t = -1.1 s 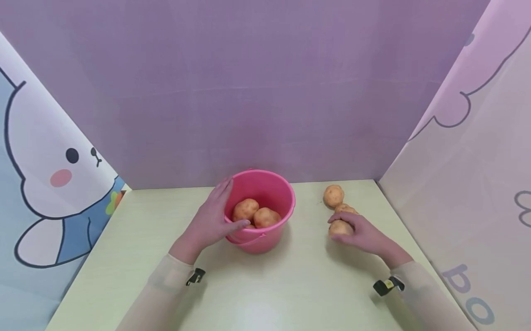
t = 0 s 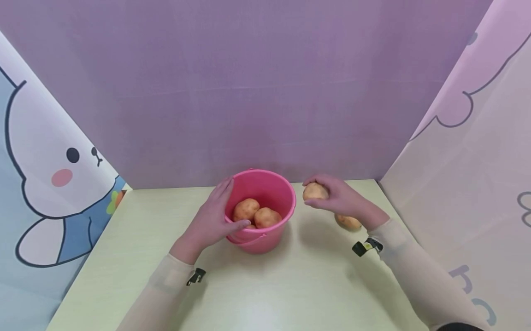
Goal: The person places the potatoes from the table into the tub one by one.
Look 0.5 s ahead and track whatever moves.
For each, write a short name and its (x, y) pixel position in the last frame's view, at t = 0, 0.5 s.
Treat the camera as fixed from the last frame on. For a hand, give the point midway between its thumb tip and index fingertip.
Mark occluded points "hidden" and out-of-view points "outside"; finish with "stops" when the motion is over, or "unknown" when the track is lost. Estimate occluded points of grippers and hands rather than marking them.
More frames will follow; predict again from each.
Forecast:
round potato with dark patches: (315, 193) (299, 183)
right hand: (303, 196) (287, 188)

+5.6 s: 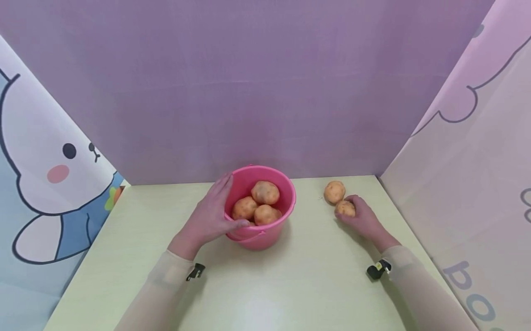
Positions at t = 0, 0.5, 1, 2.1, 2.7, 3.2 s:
oblong potato: (347, 211) (345, 209) (337, 197) (308, 180) (288, 181) (275, 185)
right hand: (340, 208) (337, 206) (328, 195) (296, 182) (277, 186) (265, 190)

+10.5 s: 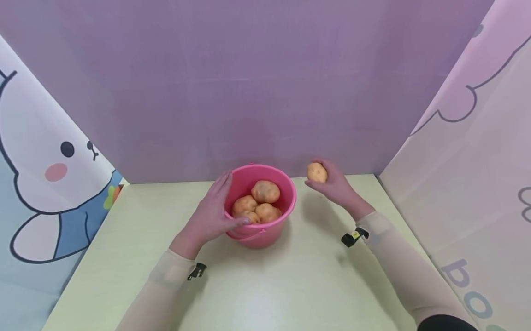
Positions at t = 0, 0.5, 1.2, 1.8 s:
small oval potato: (317, 173) (303, 167) (277, 171) (259, 175)
right hand: (308, 172) (291, 168) (266, 173) (248, 178)

